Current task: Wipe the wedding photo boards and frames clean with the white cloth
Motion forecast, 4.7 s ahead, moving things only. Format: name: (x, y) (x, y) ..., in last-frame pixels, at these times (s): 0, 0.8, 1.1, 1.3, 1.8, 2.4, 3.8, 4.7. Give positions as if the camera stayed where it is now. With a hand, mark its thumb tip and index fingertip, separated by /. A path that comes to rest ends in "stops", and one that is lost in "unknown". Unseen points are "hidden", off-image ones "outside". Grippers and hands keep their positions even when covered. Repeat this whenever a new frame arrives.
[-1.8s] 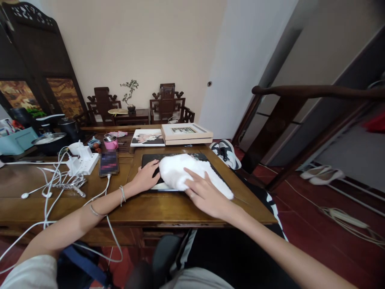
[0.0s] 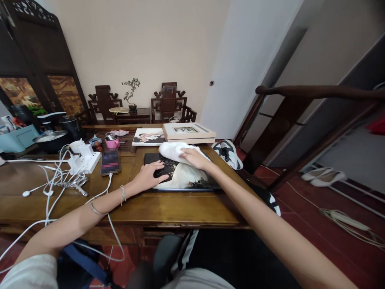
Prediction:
white cloth: (179, 152) (196, 160) (194, 153) (207, 173) (193, 154) (213, 183) (188, 154) (177, 161)
left hand: (169, 177)/(166, 167) (163, 172)/(166, 169) (163, 172)/(166, 168) (162, 171)/(166, 168) (162, 171)/(166, 168) (163, 171)/(166, 166) (163, 172)/(166, 165) (153, 154)/(158, 150)
right hand: (181, 154)/(178, 158) (205, 168)/(204, 175) (200, 161)/(198, 167) (215, 188)/(210, 191) (198, 162)/(198, 168) (222, 203)/(215, 203) (188, 160)/(187, 166) (171, 175)/(167, 176)

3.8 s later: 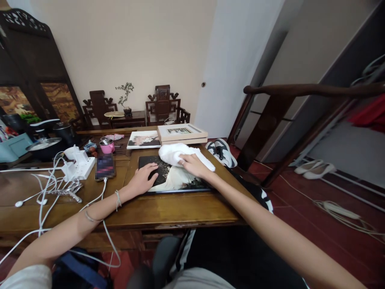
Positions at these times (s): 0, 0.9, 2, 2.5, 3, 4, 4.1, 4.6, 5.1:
white cloth: (180, 155) (170, 163) (164, 155) (184, 160) (159, 163) (242, 140) (251, 135) (195, 159) (194, 160)
wedding photo board with dark front and white back: (177, 174) (177, 174) (177, 174) (174, 170) (181, 171) (180, 153) (177, 155) (177, 171) (177, 172)
left hand: (157, 174)/(160, 167) (146, 158)/(151, 153) (157, 174)/(159, 168) (141, 150)/(142, 148) (120, 143)/(126, 139) (145, 156)/(148, 157) (144, 155)/(145, 156) (149, 161)/(150, 163) (151, 170)/(139, 170)
right hand: (181, 161)/(180, 167) (165, 176)/(161, 178) (168, 157)/(164, 161) (181, 168)/(177, 172) (169, 184)/(152, 182) (232, 137)/(245, 134) (238, 139)/(255, 135) (205, 175)/(190, 171) (201, 175)/(187, 169)

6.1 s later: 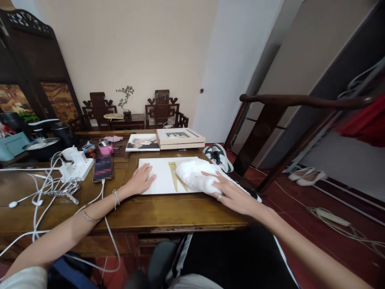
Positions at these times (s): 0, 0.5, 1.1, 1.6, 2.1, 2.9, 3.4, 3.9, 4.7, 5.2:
white cloth: (200, 174) (192, 160) (194, 162) (207, 182) (195, 162) (194, 159) (202, 179) (199, 168) (194, 162) (194, 164)
right hand: (209, 193)/(208, 195) (190, 173)/(186, 172) (190, 175)/(191, 173) (205, 203)/(208, 204) (188, 174)/(189, 171) (186, 168)/(188, 167) (207, 196)/(212, 198) (194, 179)/(196, 181) (190, 174)/(192, 175) (188, 169)/(193, 175)

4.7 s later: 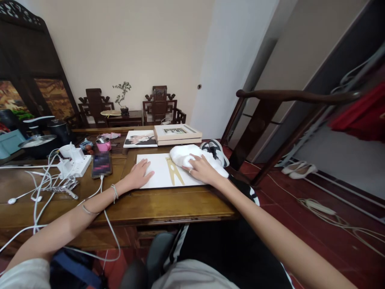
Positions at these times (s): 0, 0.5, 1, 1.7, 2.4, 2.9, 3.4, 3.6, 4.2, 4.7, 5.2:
white cloth: (190, 157) (189, 158) (183, 176) (175, 178) (163, 171) (173, 156) (181, 152) (198, 162) (190, 151) (196, 169) (187, 161)
left hand: (153, 172)/(150, 163) (153, 171)/(150, 164) (149, 170)/(150, 163) (149, 170)/(150, 163) (141, 156)/(146, 155) (151, 171)/(151, 163) stops
right hand: (186, 168)/(187, 169) (184, 164)/(189, 169) (185, 193)/(183, 194) (171, 199)/(169, 198) (153, 190)/(152, 191) (158, 156)/(161, 161) (173, 153)/(174, 156) (196, 176)/(197, 178) (181, 158)/(181, 158) (198, 183)/(204, 187) (185, 173)/(182, 173)

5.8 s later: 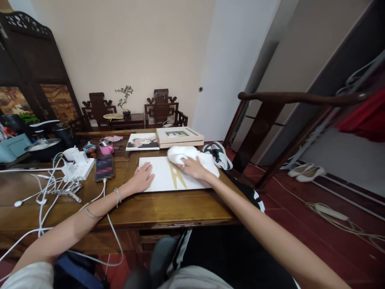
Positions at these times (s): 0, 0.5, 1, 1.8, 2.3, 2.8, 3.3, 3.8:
white cloth: (189, 158) (194, 182) (182, 166) (176, 177) (170, 161) (179, 161) (169, 156) (203, 178)
right hand: (177, 164)/(175, 164) (199, 191)/(202, 197) (170, 184)/(172, 187) (180, 195)/(172, 195) (166, 178)/(159, 175) (178, 171)/(175, 171) (165, 155)/(163, 155) (215, 192)/(211, 197)

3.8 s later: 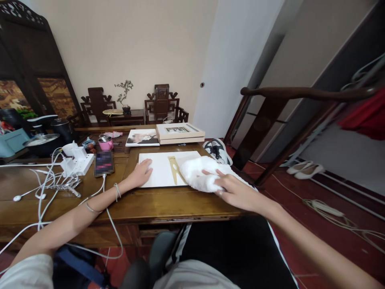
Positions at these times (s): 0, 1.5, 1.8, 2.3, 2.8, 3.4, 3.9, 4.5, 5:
white cloth: (203, 173) hidden (210, 177) (190, 150) (206, 176) (192, 156) (194, 161) (190, 179) (173, 155)

